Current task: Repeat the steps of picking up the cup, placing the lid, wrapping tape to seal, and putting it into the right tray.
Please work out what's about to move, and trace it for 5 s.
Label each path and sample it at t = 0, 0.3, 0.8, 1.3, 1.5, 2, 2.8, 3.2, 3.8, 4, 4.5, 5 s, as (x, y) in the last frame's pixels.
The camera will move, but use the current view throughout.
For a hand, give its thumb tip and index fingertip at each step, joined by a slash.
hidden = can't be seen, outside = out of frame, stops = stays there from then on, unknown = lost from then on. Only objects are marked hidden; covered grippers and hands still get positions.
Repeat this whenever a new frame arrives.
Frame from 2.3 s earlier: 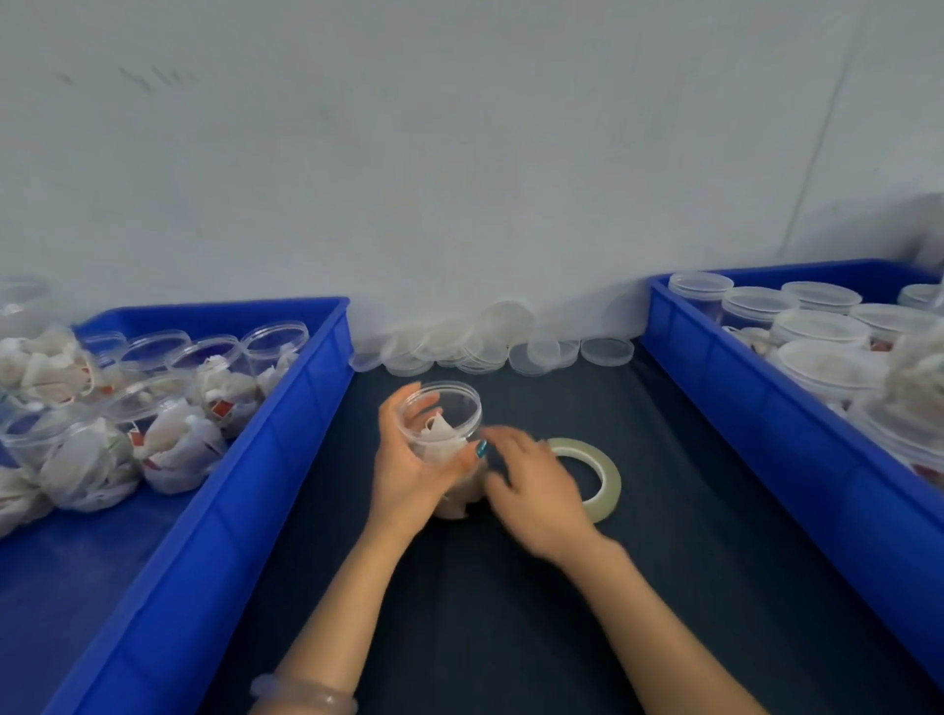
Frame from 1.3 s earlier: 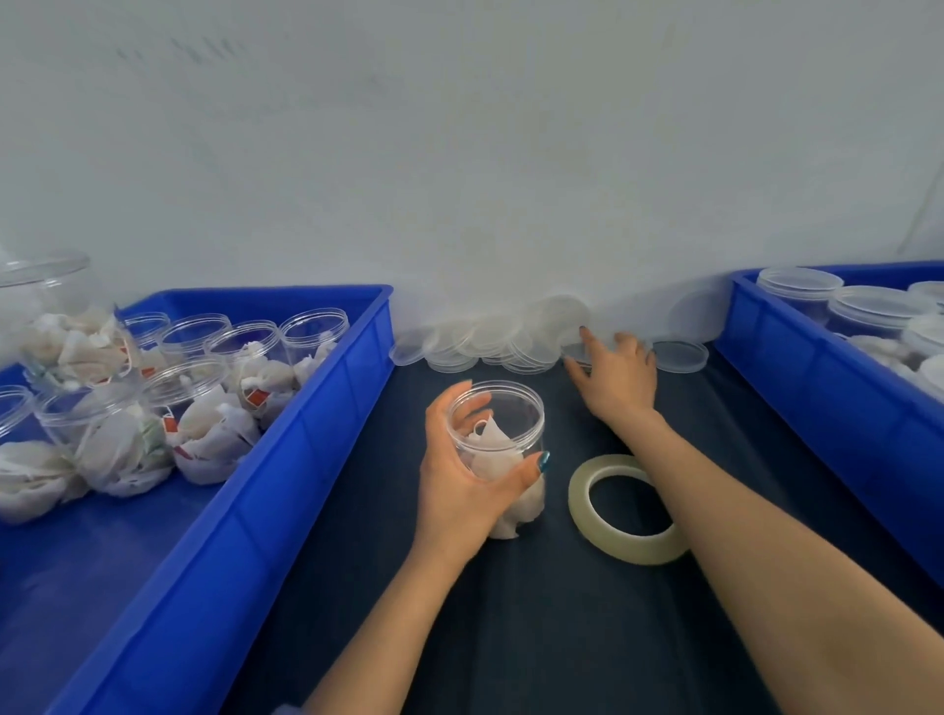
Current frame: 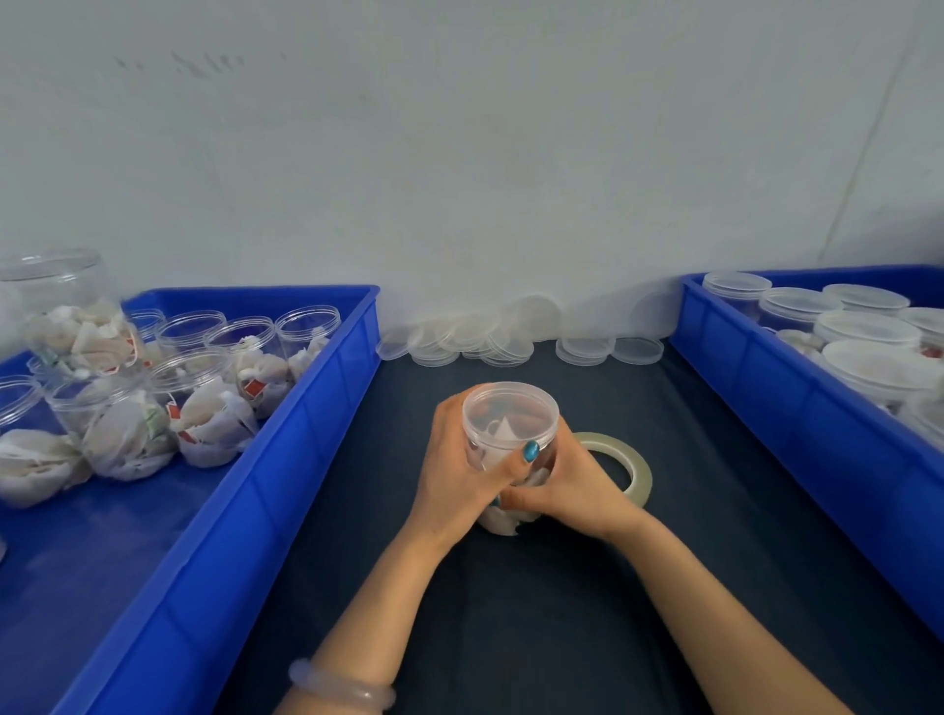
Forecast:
roll of clear tape: (603, 472) (603, 472) (603, 472) (603, 472) (603, 472) (590, 471) (556, 382) (561, 378) (576, 383) (567, 383) (590, 408) (629, 416)
translucent plastic lid: (510, 413) (508, 414) (502, 383) (493, 414) (498, 415) (501, 407) stops
left hand: (538, 455)/(493, 387) (531, 434)/(479, 371) (457, 382)/(464, 364) (510, 426)/(478, 375) (526, 437)/(477, 373) (530, 434)/(489, 370) (524, 414)/(504, 357) (518, 410)/(507, 390) (526, 411)/(494, 390) (526, 412)/(504, 398) (532, 414)/(519, 417) (504, 444)/(494, 448)
right hand: (490, 502)/(503, 405) (483, 498)/(496, 417) (476, 465)/(505, 407) (476, 496)/(493, 442) (492, 513)/(494, 417) (588, 509)/(589, 488) (563, 414)/(545, 402) (557, 421)/(544, 403) (559, 420)/(555, 400) (552, 425)/(547, 402) (591, 418)/(608, 425) (614, 409)/(645, 423)

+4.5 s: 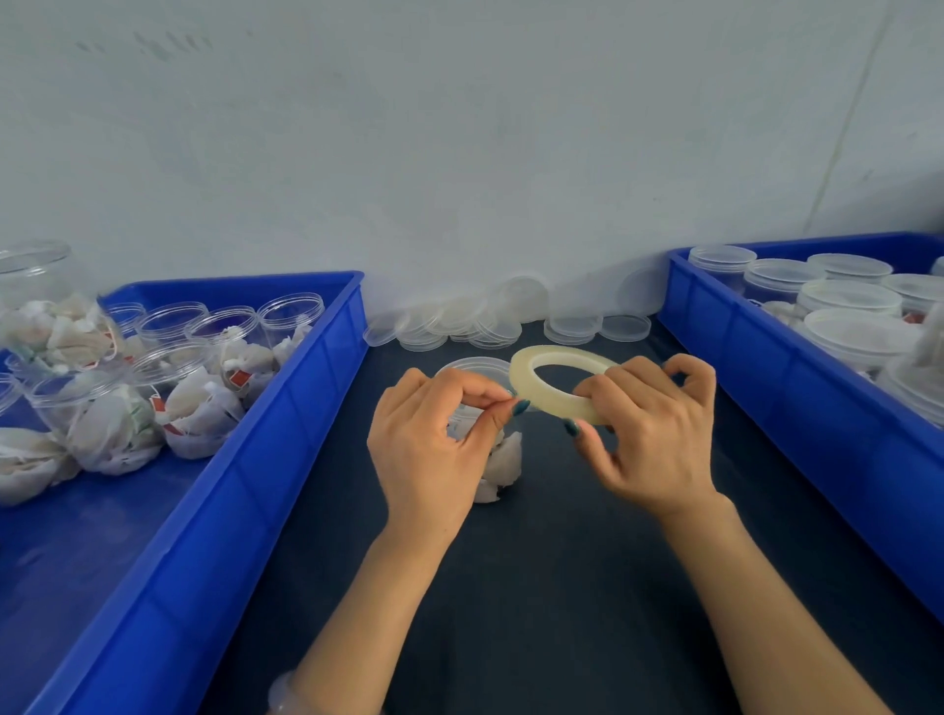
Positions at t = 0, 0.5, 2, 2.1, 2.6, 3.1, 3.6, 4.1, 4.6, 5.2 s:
clear plastic jar of tea bags: (488, 436) (488, 436) (488, 436) (488, 436) (488, 430) (509, 453) (508, 472) (500, 466) (496, 471) (490, 474)
roll of clear tape: (569, 383) (610, 390) (587, 384) (588, 384) (595, 368) (580, 367) (569, 382) (575, 377) (566, 383) (579, 368)
translucent plastic lid: (479, 382) (479, 382) (479, 382) (479, 382) (481, 382) (510, 404) (507, 419) (498, 412) (497, 420) (489, 417)
left hand: (512, 391)/(499, 395) (485, 422)/(475, 427) (455, 409)/(405, 379) (442, 406)/(410, 375) (520, 412)/(462, 351) (538, 449)/(510, 371) (540, 465)/(488, 384) (512, 436)/(484, 376) (514, 455)/(485, 367) (522, 440)/(490, 376)
right hand: (572, 394)/(591, 400) (597, 385)/(629, 398) (560, 387)/(598, 403) (563, 385)/(598, 402) (576, 385)/(580, 389) (560, 391)/(581, 401) (555, 402)/(571, 406) (577, 393)/(568, 404) (559, 402)/(568, 406) (580, 392)/(579, 402)

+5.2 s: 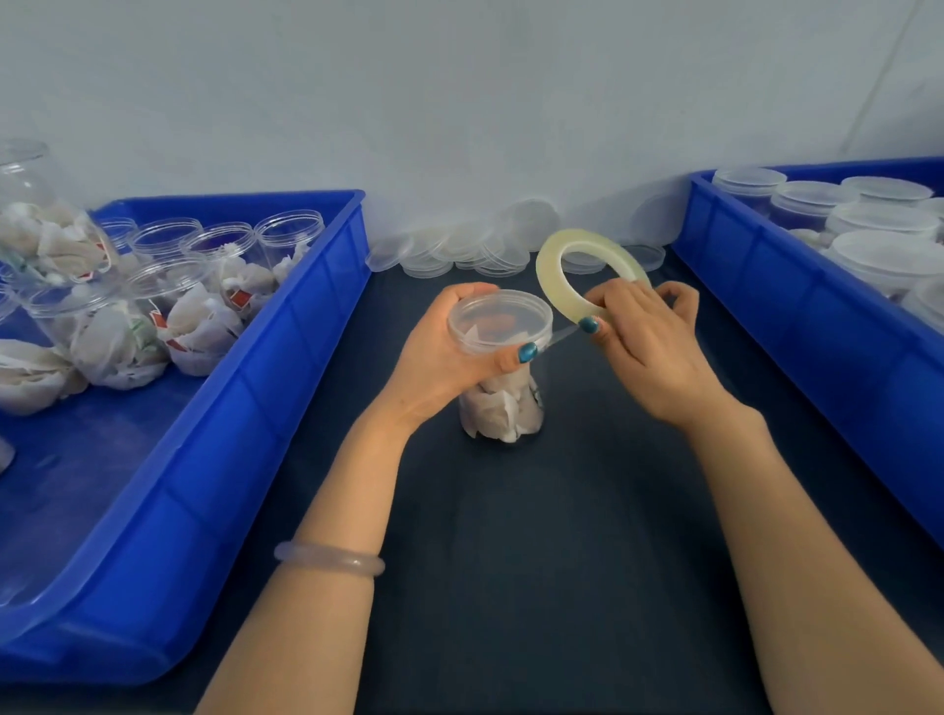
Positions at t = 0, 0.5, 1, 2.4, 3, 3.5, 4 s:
roll of clear tape: (593, 280) (596, 273) (577, 291) (578, 315) (588, 292) (590, 289) (594, 274)
translucent plastic lid: (500, 320) (511, 329) (507, 326) (507, 324) (514, 330) (531, 326) (527, 316)
left hand: (530, 355)/(499, 293) (520, 374)/(503, 303) (546, 371)/(493, 277) (540, 363)/(507, 281) (522, 378)/(511, 292) (589, 352)/(533, 293) (559, 332)/(534, 291)
right hand: (591, 309)/(589, 322) (568, 311)/(587, 317) (555, 323)/(574, 323) (573, 320)/(593, 340) (563, 321)/(598, 330) (574, 317)/(579, 318) (578, 293)/(579, 316)

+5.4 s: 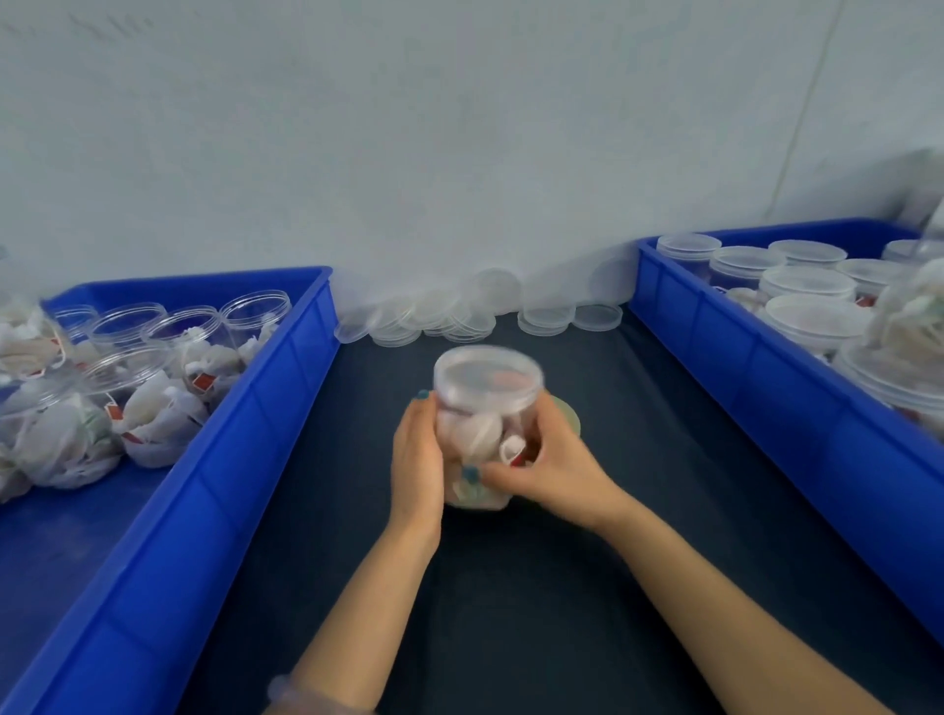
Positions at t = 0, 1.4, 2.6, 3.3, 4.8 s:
clear plastic jar of tea bags: (24, 324) (24, 324) outside (339, 350) (410, 415)
translucent plastic lid: (547, 315) (547, 315) (547, 315) (547, 315) (513, 346)
translucent plastic lid: (543, 324) (543, 324) (543, 324) (543, 324) (506, 353)
left hand: (428, 397)/(465, 408) (481, 444)/(498, 433) outside (369, 342)/(331, 291) (449, 401)/(387, 350)
right hand: (475, 475)/(490, 393) (727, 262)/(802, 204) (15, 425)/(46, 329) (282, 406)/(380, 310) (531, 360)/(530, 354)

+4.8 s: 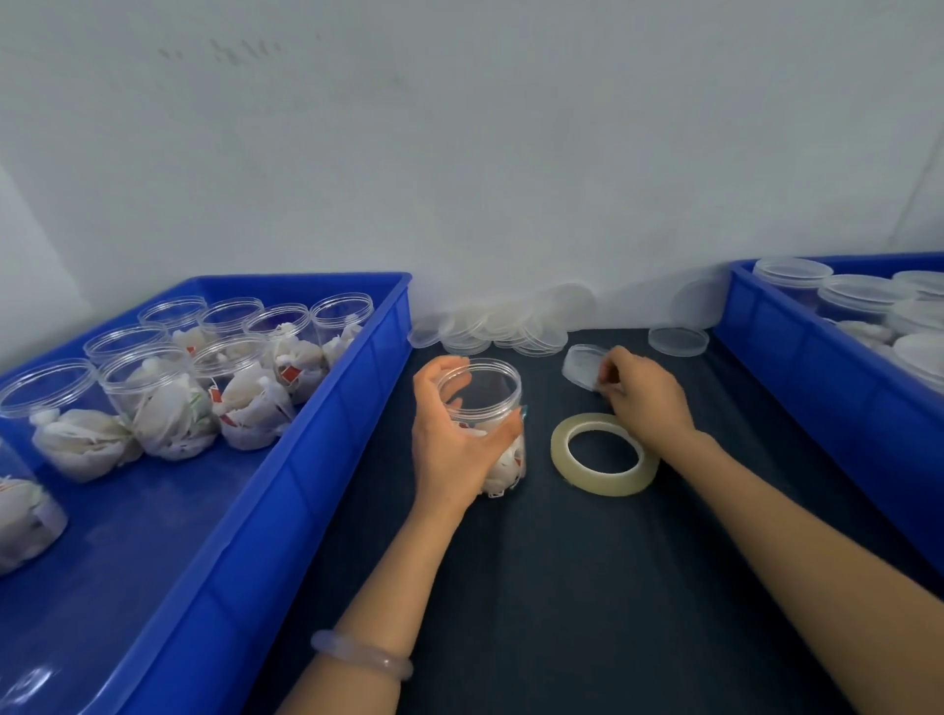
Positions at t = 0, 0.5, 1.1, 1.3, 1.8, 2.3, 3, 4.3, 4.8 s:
clear plastic jar of tea bags: (485, 427) (513, 441) (513, 441) (512, 442) (513, 440) (525, 450) (533, 455) (543, 476) (537, 441)
translucent plastic lid: (590, 366) (579, 394) (586, 402) (594, 402) (610, 363) (543, 374) (529, 403) (539, 411) (512, 405)
translucent plastic lid: (587, 373) (579, 404) (586, 412) (600, 418) stops
left hand: (527, 417)/(468, 360) (547, 437)/(495, 371) (547, 439)/(497, 373) (548, 438)/(495, 372) (548, 439)/(496, 371) (576, 447)/(497, 354) (564, 432)/(511, 376) (553, 425)/(532, 386) (540, 409)/(518, 365)
right hand: (607, 381)/(607, 375) (577, 420)/(576, 402) (593, 417)/(590, 412) (570, 405)/(600, 370) (583, 361)/(605, 329) (555, 333)/(549, 319) (549, 392)/(533, 370) (528, 485)/(523, 422) (499, 483)/(544, 388)

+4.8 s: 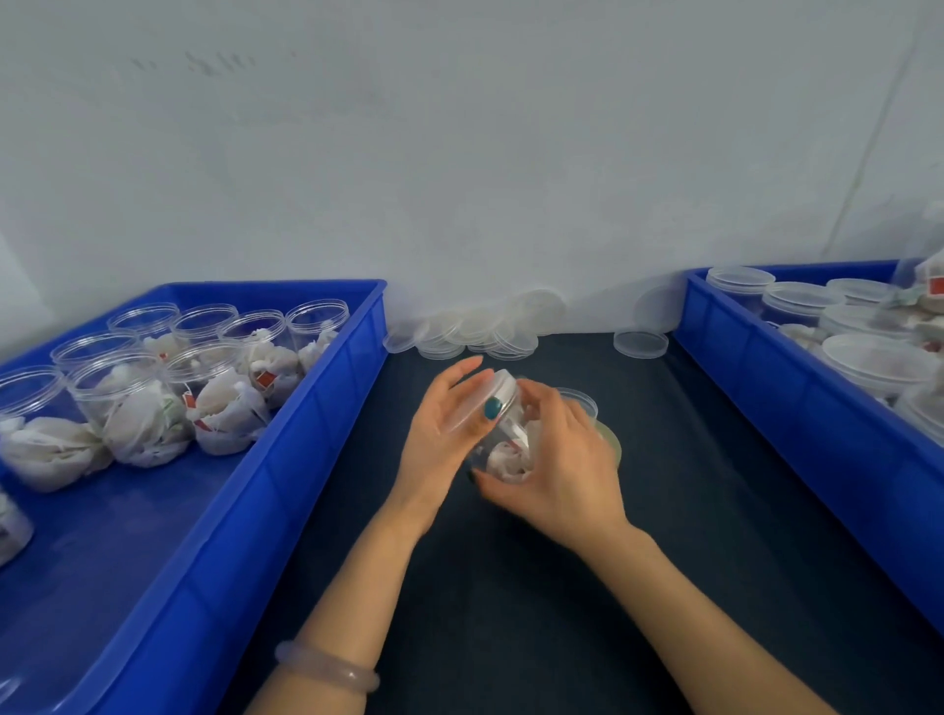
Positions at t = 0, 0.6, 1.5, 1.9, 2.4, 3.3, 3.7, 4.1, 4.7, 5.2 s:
clear plastic jar of tea bags: (504, 435) (514, 485) (519, 516) (497, 475) stops
roll of clear tape: (590, 444) (590, 444) (590, 444) (572, 451) (592, 444) (578, 392) (587, 382) (588, 377) (605, 388) (603, 382)
translucent plastic lid: (479, 401) (482, 419) (492, 441) (491, 424) stops
left hand: (505, 404)/(487, 366) (509, 419)/(521, 383) (505, 426)/(530, 401) (532, 433)/(516, 394) (512, 410)/(510, 380) (529, 393)/(518, 393) (545, 413)/(506, 376) (517, 408)/(510, 411) (444, 465)/(437, 463) (439, 432)/(405, 415)
right hand: (469, 476)/(511, 387) (491, 484)/(481, 441) (500, 492)/(470, 473) (587, 499)/(580, 461) (597, 392)/(599, 431) (560, 417)/(580, 428) (561, 408)/(583, 419) (567, 424)/(582, 419) (567, 408)/(615, 422) (563, 402)/(607, 418)

